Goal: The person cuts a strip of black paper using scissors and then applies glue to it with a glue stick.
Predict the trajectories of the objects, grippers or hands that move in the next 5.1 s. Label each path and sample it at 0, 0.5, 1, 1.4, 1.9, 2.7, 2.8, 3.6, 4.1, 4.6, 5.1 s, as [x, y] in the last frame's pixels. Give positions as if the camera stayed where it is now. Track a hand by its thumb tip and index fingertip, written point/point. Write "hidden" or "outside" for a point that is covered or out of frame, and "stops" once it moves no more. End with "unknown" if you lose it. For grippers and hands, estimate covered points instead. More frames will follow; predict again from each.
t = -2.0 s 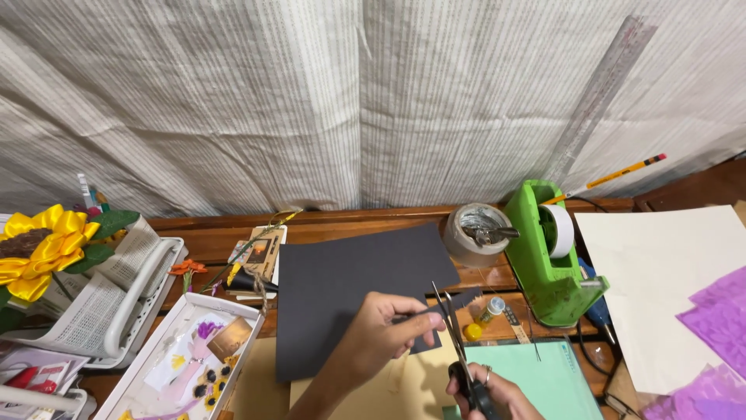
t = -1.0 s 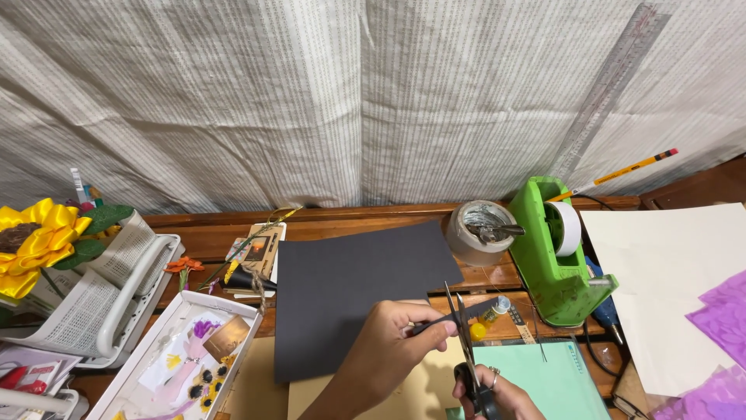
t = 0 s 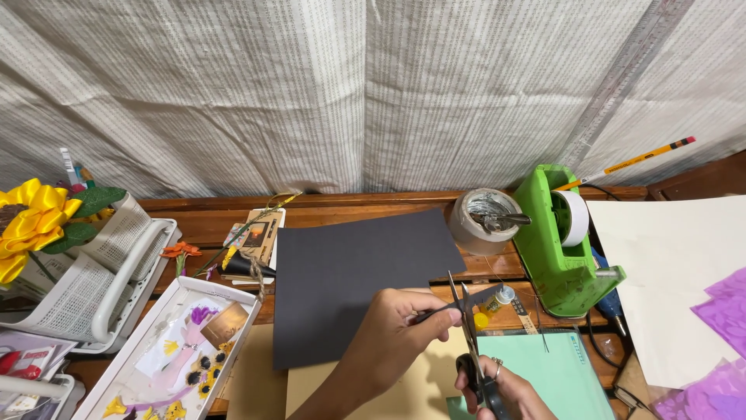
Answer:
black paper strip: [458, 306] [460, 306] [459, 308] [466, 304] [471, 305] [473, 303] [473, 304] [472, 299] [479, 304] stops
left hand: [456, 314]/[446, 344] [458, 316]/[445, 347] [460, 321]/[451, 336] [456, 309]/[458, 325] [460, 312]/[460, 330] [459, 311]/[452, 335] [459, 311]/[453, 334] [457, 309]/[455, 328] [463, 313]/[464, 331] stops

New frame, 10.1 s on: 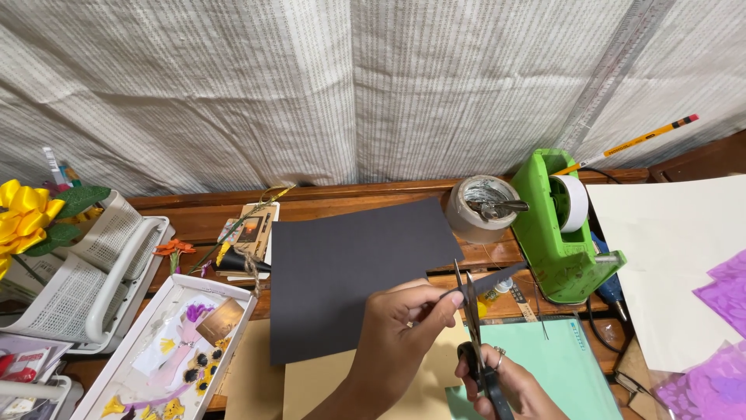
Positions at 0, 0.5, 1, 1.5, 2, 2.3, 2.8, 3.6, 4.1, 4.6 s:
black paper strip: [485, 283] [493, 287] [489, 284] [489, 281] [486, 280] [485, 280] [494, 279] [505, 289] [498, 284] [497, 282]
left hand: [457, 298]/[456, 323] [450, 292]/[451, 320] [455, 295]/[460, 317] [452, 293]/[454, 314] [453, 295]/[453, 314] [453, 295]/[450, 317] [452, 295]/[455, 308] [461, 301]/[459, 322] stops

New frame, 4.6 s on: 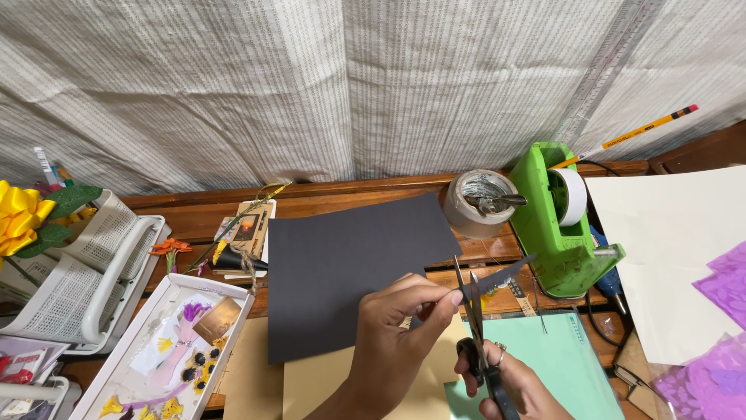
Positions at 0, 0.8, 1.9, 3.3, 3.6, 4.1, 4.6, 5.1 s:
left hand: [457, 296]/[456, 319] [455, 294]/[453, 314] [451, 297]/[449, 310] [451, 296]/[452, 308] stops
right hand: [476, 396]/[456, 370] [470, 392]/[457, 373] [473, 395]/[456, 372] [469, 394]/[454, 373] [468, 393]/[455, 374] [466, 389]/[454, 373] [464, 381]/[450, 373] [466, 381]/[455, 372]

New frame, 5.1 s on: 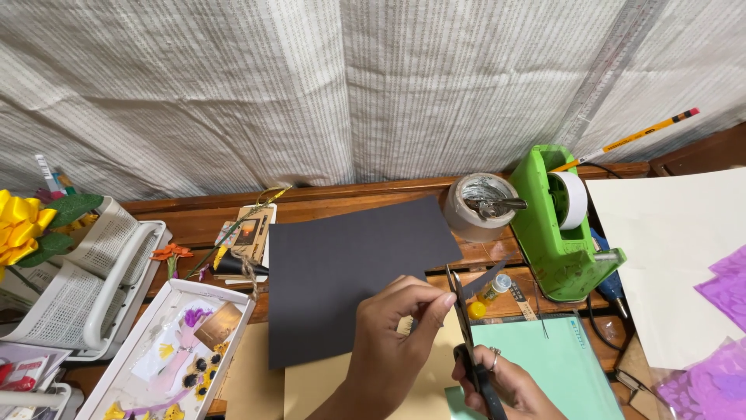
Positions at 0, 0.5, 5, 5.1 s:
black paper strip: [481, 281] [489, 280] [440, 312] [441, 313]
left hand: [448, 297]/[450, 312] [446, 297]/[445, 309] [425, 318]/[439, 319] [424, 318]/[439, 319]
right hand: [467, 387]/[456, 377] [469, 364]/[454, 374] unknown

